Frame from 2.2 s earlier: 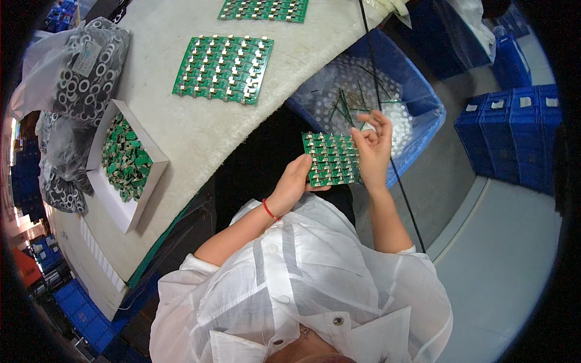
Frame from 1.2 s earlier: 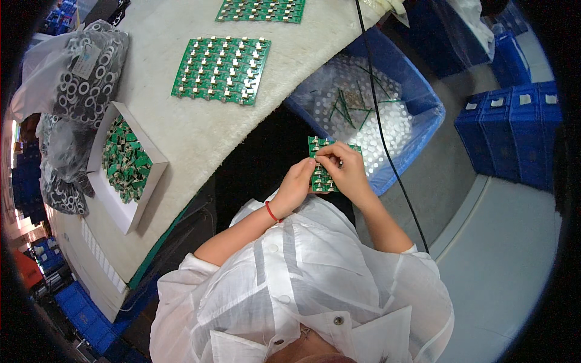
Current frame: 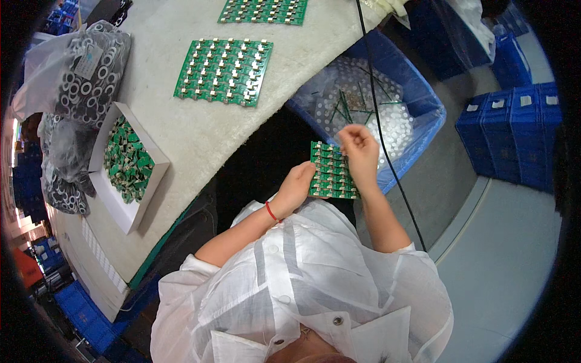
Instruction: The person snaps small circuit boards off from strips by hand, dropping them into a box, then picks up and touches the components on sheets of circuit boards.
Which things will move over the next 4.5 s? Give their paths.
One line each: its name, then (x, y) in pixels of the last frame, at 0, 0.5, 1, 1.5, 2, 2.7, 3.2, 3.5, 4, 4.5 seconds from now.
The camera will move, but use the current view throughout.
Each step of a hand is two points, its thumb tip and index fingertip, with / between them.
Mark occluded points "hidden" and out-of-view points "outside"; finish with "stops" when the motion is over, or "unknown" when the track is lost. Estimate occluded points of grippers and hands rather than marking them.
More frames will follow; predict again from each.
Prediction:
green circuit board panel: (334, 172) (333, 171) (332, 176) (331, 162) (323, 153) (91, 170) (100, 146) (107, 145) (89, 180) (106, 227)
green circuit board section with edge rail: hidden hidden hidden hidden hidden hidden hidden hidden (111, 111) (95, 170)
left hand: (314, 162)/(326, 171) (311, 161)/(324, 168) (314, 167)/(319, 176) (300, 158)/(313, 160) (281, 162)/(298, 152) (66, 200)/(76, 164) (72, 173)/(82, 149) (76, 170)/(92, 149) (72, 179)/(77, 170) (76, 175)/(93, 168)
right hand: (338, 135)/(340, 131) (331, 147)/(332, 145) (321, 151)/(323, 146) (369, 109)/(373, 102) (389, 112)/(364, 113) (71, 96)/(87, 112) (89, 95)/(99, 108) (96, 97)/(101, 112) (90, 86)/(95, 100) (77, 150)/(91, 154)

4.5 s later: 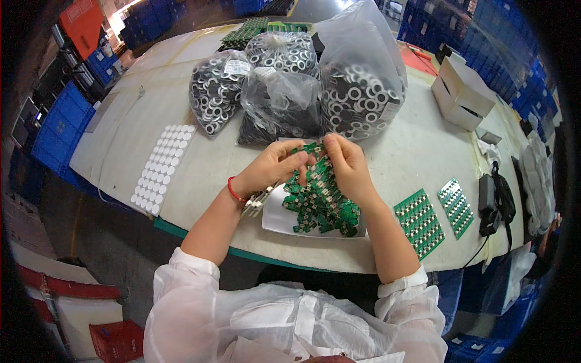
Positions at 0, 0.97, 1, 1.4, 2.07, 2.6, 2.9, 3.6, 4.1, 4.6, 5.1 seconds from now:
green circuit board panel: (258, 198) (274, 222) (272, 222) (276, 226) (279, 220) (278, 221) (274, 216) (271, 219) (280, 216) (278, 215) (282, 211)
green circuit board section with edge rail: (320, 168) (331, 195) (331, 195) (330, 183) (326, 181) (332, 168) (328, 183) (326, 190) (326, 183) (320, 177) (325, 178)
left hand: (306, 145)/(314, 160) (322, 176)/(322, 187) (323, 176)/(324, 192) (329, 188)/(318, 189) (325, 178)/(320, 186) (326, 185)/(324, 189) (315, 159)/(311, 177) (320, 175)/(322, 186) (306, 152)/(315, 174) (323, 169)/(320, 174) (319, 161)/(322, 173)
right hand: (330, 137)/(325, 153) (326, 140)/(316, 164) (329, 138)/(316, 164) (331, 136)/(326, 154) (332, 135)/(322, 163) (335, 130)/(327, 156) (324, 140)/(314, 160) (319, 148)/(310, 169) (321, 148)/(314, 168) (317, 147)/(317, 161) (323, 140)/(315, 155)

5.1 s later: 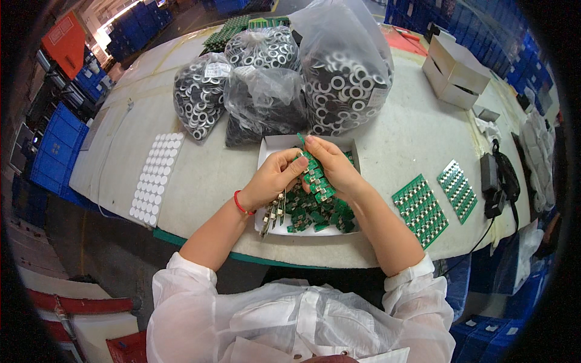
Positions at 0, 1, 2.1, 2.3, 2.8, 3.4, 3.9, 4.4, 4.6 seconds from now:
green circuit board panel: (274, 212) (280, 217) (278, 219) (280, 219) (274, 218) (282, 212) stops
green circuit board section with edge rail: (315, 174) (307, 150) (305, 155) (304, 159) (309, 166) (298, 152) (296, 149) stops
left hand: (307, 158)/(312, 170) (307, 159)/(303, 167) (306, 162)/(303, 168) (310, 165)/(304, 174) (309, 164)/(310, 173) (297, 153)/(296, 156) (298, 155)/(295, 160) (300, 155)/(298, 157) (299, 156)/(301, 153)
right hand: (310, 135)/(302, 152) (305, 142)/(314, 152) (304, 148)/(312, 153) (305, 150)/(314, 154) (309, 143)/(303, 157) (304, 154)/(311, 153) (308, 163)/(307, 152) (310, 151)/(310, 146) (309, 156)/(308, 149)

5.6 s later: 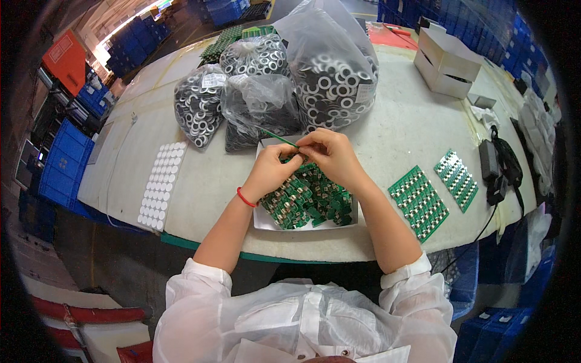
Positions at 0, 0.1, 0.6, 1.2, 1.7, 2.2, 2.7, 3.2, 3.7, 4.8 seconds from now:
green circuit board panel: (287, 201) (288, 201) (288, 202) (286, 200) (291, 201) (284, 202) (229, 178) (216, 171) (289, 174) (293, 165)
green circuit board section with edge rail: (290, 144) (291, 143) (287, 147) (281, 136) (274, 143) (295, 116) (433, 141) hidden hidden hidden
left hand: (302, 158)/(301, 152) (300, 154)/(298, 151) (300, 158)/(300, 160) (299, 154)/(302, 160) (298, 158)/(298, 159) (302, 157)/(300, 157) (238, 128)/(253, 130) (235, 124)/(249, 126) (268, 128)/(280, 136) (278, 140)/(298, 148)
right hand: (303, 152)/(302, 147) (306, 149)/(306, 146) (309, 157)/(308, 148) (307, 148)/(308, 145) (307, 158)/(306, 148) (309, 139)/(310, 137) (415, 169)/(416, 169) (438, 266)/(438, 266) (412, 261)/(410, 262) (317, 131)/(308, 141)

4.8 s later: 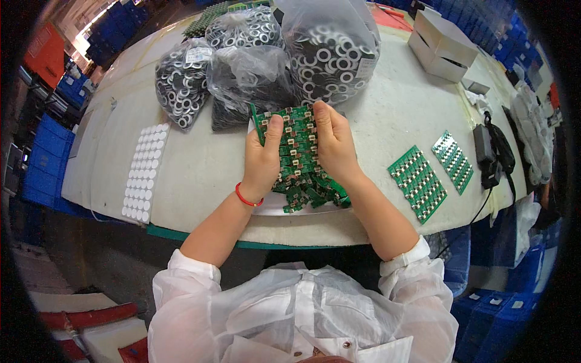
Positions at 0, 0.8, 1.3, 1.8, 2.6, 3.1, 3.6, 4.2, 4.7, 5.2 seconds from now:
green circuit board panel: (290, 143) (279, 160) (270, 153) (271, 156) (280, 176) (276, 167) (284, 183) (293, 183) (296, 166) (285, 163)
strip of small green circuit boards: hidden (316, 150) (307, 157) (318, 139) (320, 144) (323, 134) (321, 146) (326, 141) (313, 133) (314, 147)
left hand: (274, 116)/(296, 125) (274, 121)/(295, 140) (271, 113)/(278, 123) (280, 120)/(286, 128) (310, 144)/(312, 147) (309, 148)/(306, 141) (319, 161)/(319, 164) (324, 172)/(322, 169) (321, 165)/(318, 165) (311, 168)/(312, 165)
right hand: (318, 106)/(306, 117) (317, 105)/(303, 132) (301, 106)/(300, 132) (321, 94)/(316, 118) (315, 104)/(308, 130) (325, 96)/(322, 117) (314, 102)/(308, 129) (330, 94)/(321, 122) (314, 105)/(320, 123) (304, 116)/(307, 142)

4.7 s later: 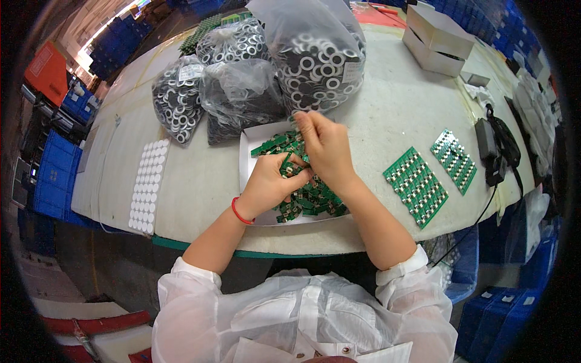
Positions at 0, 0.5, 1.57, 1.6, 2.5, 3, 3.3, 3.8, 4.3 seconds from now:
green circuit board panel: (286, 177) (274, 175) (254, 164) (252, 166) (257, 186) (237, 173) (269, 171) (270, 172) (280, 167)
strip of small green circuit boards: (300, 143) (303, 157) hidden hidden hidden hidden hidden hidden hidden
left hand: (311, 174)/(308, 175) (299, 179)/(301, 175) (269, 135)/(274, 137) (269, 133)/(275, 135) (279, 151)/(287, 159) (257, 129)/(265, 144) (250, 124)/(283, 125) (253, 127)/(280, 113) (270, 139)/(286, 150)
right hand: (298, 115)/(307, 132) (290, 127)/(296, 152) (455, 138)/(457, 133) (455, 132)/(457, 129) (302, 122)/(290, 153) (284, 143)/(293, 134) (273, 145)/(277, 156) (279, 140)/(288, 139) (295, 121)/(292, 139)

